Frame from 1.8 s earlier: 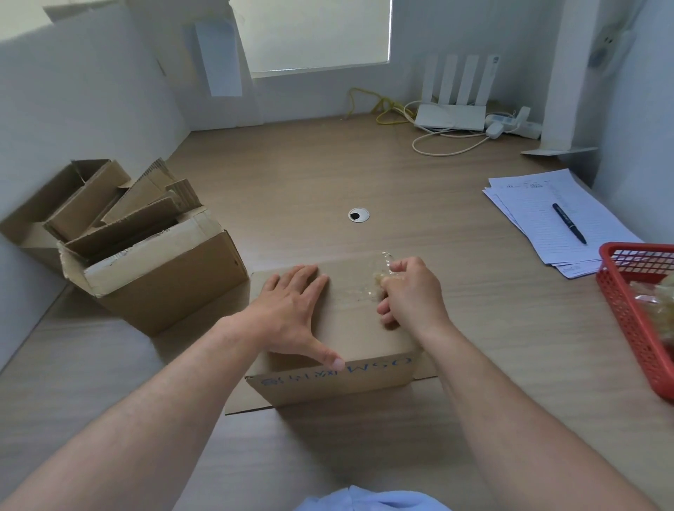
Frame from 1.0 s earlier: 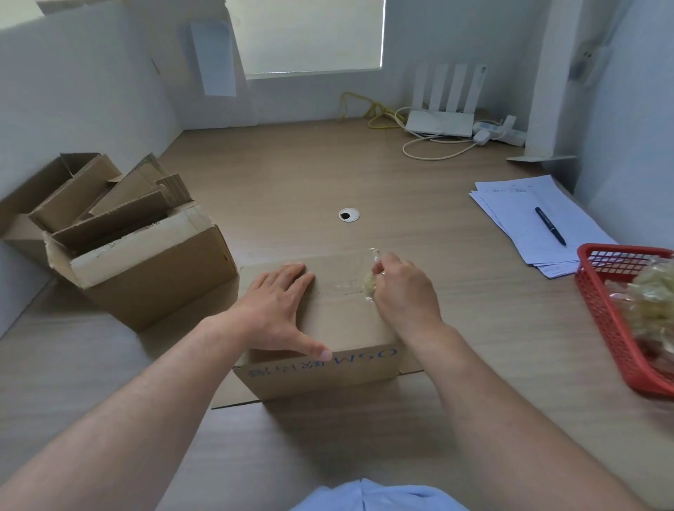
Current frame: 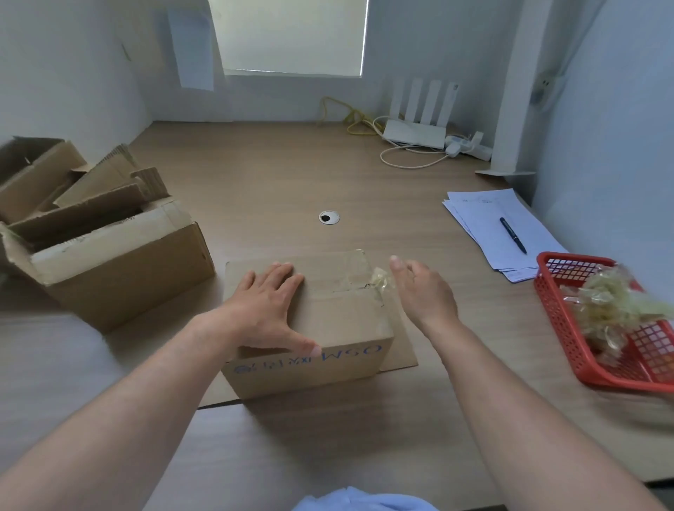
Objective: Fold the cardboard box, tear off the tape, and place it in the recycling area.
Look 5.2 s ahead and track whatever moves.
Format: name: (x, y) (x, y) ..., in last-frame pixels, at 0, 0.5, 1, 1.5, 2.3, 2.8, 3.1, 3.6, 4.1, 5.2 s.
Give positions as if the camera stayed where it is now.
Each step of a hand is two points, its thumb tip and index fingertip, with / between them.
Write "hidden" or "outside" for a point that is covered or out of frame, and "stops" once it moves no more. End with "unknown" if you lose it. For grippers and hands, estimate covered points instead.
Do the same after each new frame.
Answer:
crumpled wad of clear tape: (379, 278) (379, 278) (380, 290) (381, 291) (379, 293) (378, 293) (379, 296) (381, 294) (378, 294) (385, 284)
left hand: (325, 348)/(304, 267) (373, 360)/(336, 273) (379, 357)/(341, 272) (380, 356)/(342, 272) (380, 356)/(341, 272) (381, 357)/(342, 272) (381, 356)/(344, 272) (381, 357)/(343, 273) (379, 357)/(343, 273) (378, 339)/(337, 264)
right hand: (389, 262)/(390, 280) (383, 253)/(388, 279) (362, 258)/(358, 265) (352, 259)/(357, 260) (359, 256)/(364, 261) (365, 252)/(370, 261) (372, 252)/(375, 261) (370, 256)/(379, 263) (379, 259)/(385, 269) (407, 265)/(403, 266)

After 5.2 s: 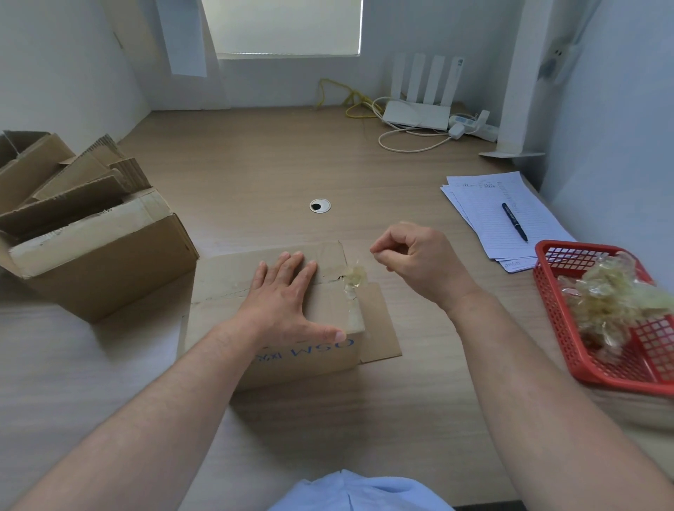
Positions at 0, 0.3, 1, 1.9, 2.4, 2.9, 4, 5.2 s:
cardboard box with blue OSM print: (274, 314) (274, 315) (279, 320) (279, 321) (277, 320) (277, 316) (276, 313) (287, 324)
crumpled wad of clear tape: (355, 276) (355, 276) (355, 276) (357, 277) (353, 278) (357, 279) (349, 272) (398, 233)
left hand: (344, 335)/(313, 255) (344, 336)/(313, 256) (344, 335)/(313, 256) (345, 338)/(314, 257) (344, 343)/(316, 260) (345, 342)/(316, 259) (346, 340)/(316, 258) (345, 372)/(332, 274)
right hand: (379, 257)/(373, 258) (369, 311)/(354, 305) (365, 346)/(375, 342) (370, 331)/(370, 341) (364, 271)/(368, 288) (374, 285)/(377, 268) (349, 277)/(351, 269) (415, 225)/(409, 228)

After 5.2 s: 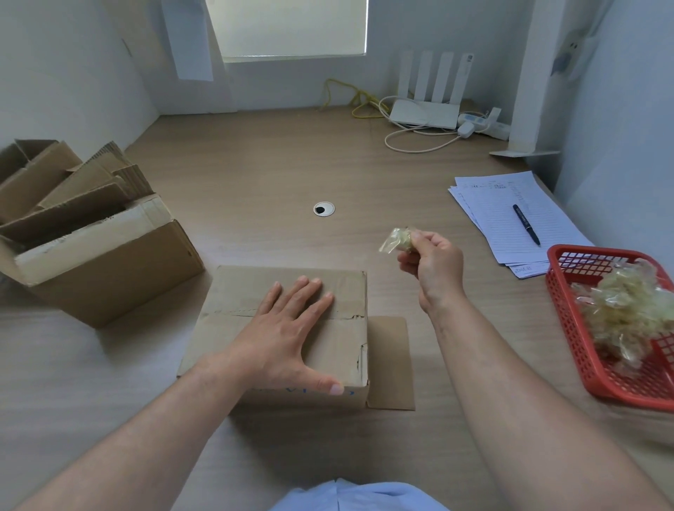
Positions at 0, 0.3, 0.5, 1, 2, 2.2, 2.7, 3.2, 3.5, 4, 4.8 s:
cardboard box with blue OSM print: (282, 335) (289, 332) (314, 325) (390, 298) (410, 298) (406, 298) (353, 332) (305, 342) (311, 345) (311, 344) (331, 325)
crumpled wad of clear tape: (399, 240) (402, 203) (410, 207) (558, 230) (635, 296) hidden hidden hidden hidden hidden hidden
left hand: (340, 387)/(330, 283) (351, 383)/(334, 282) (383, 363)/(356, 270) (467, 330)/(426, 248) (485, 325)/(441, 246) (487, 325)/(441, 246) (436, 364)/(389, 270) (329, 361)/(312, 290) (284, 347)/(216, 288) (259, 317)/(232, 299) (243, 286)/(252, 303)
right hand: (417, 232)/(410, 235) (418, 198)/(418, 195) (425, 209)/(426, 207) (574, 229)/(575, 232) (647, 295)/(643, 295) (665, 277)/(668, 267) (427, 282)/(438, 262) (360, 314)/(373, 283) (364, 318)/(374, 283) (363, 317)/(377, 263) (388, 243)/(373, 253)

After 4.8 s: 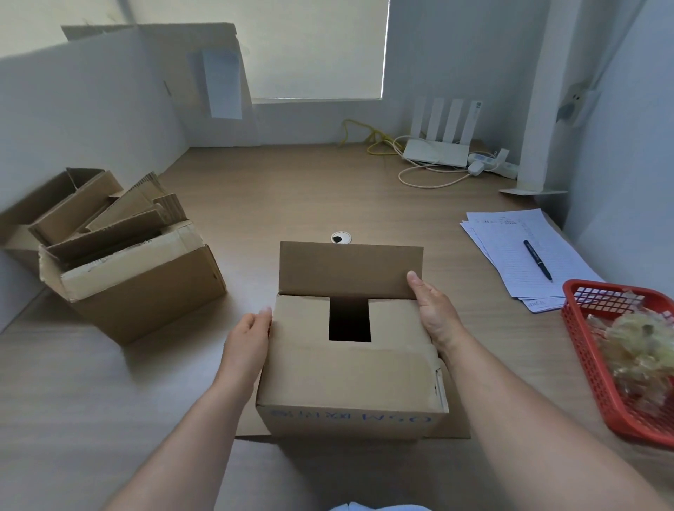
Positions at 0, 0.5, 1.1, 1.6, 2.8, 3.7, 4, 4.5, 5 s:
cardboard box with blue OSM print: (352, 351) (354, 350) (355, 362) (369, 348) (363, 334) (379, 332) (379, 333) (370, 337) (352, 361)
left hand: (270, 309)/(277, 326) (286, 377)/(287, 310) (326, 422)/(270, 323) (361, 361)/(291, 299) (263, 290)/(303, 315) (275, 273)/(311, 286) (295, 281)/(322, 290) (312, 317)/(316, 305) (264, 371)/(269, 346)
right hand: (408, 274)/(393, 282) (411, 269)/(399, 279) (366, 330)/(423, 290) (443, 309)/(430, 311) (474, 290)/(430, 308) (477, 286)/(441, 290) (447, 299)/(426, 299) (434, 309)/(426, 296) (385, 385)/(391, 349)

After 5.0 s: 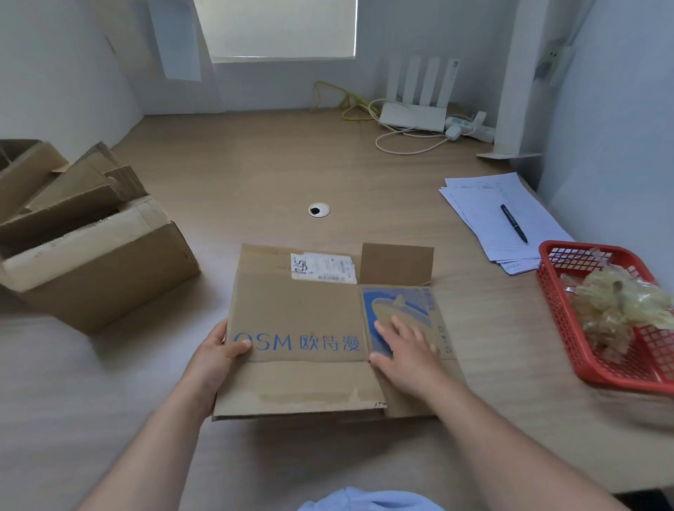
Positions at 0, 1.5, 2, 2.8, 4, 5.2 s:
cardboard box with blue OSM print: (337, 333) (340, 357) (344, 358) (408, 359) hidden outside
left hand: (246, 350)/(250, 324) (288, 376)/(261, 339) (279, 388)/(227, 367) (320, 395)/(301, 323) unknown
right hand: (371, 354)/(376, 319) (356, 332)/(364, 300) (415, 369)/(449, 356) (513, 450)/(571, 405) unknown

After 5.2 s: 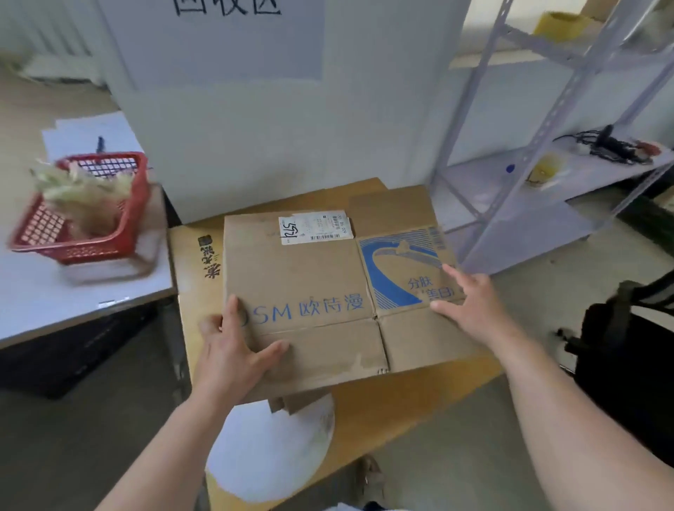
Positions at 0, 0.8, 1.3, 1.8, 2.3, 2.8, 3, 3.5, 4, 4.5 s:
left hand: (285, 341)/(238, 297) (313, 342)/(297, 305) (335, 339)/(305, 308) (295, 335)/(267, 294) outside outside outside outside outside outside
right hand: (428, 299)/(442, 260) (360, 303)/(354, 275) (348, 314)/(342, 281) (318, 309)/(313, 277) (40, 450)/(44, 429) outside outside outside outside outside

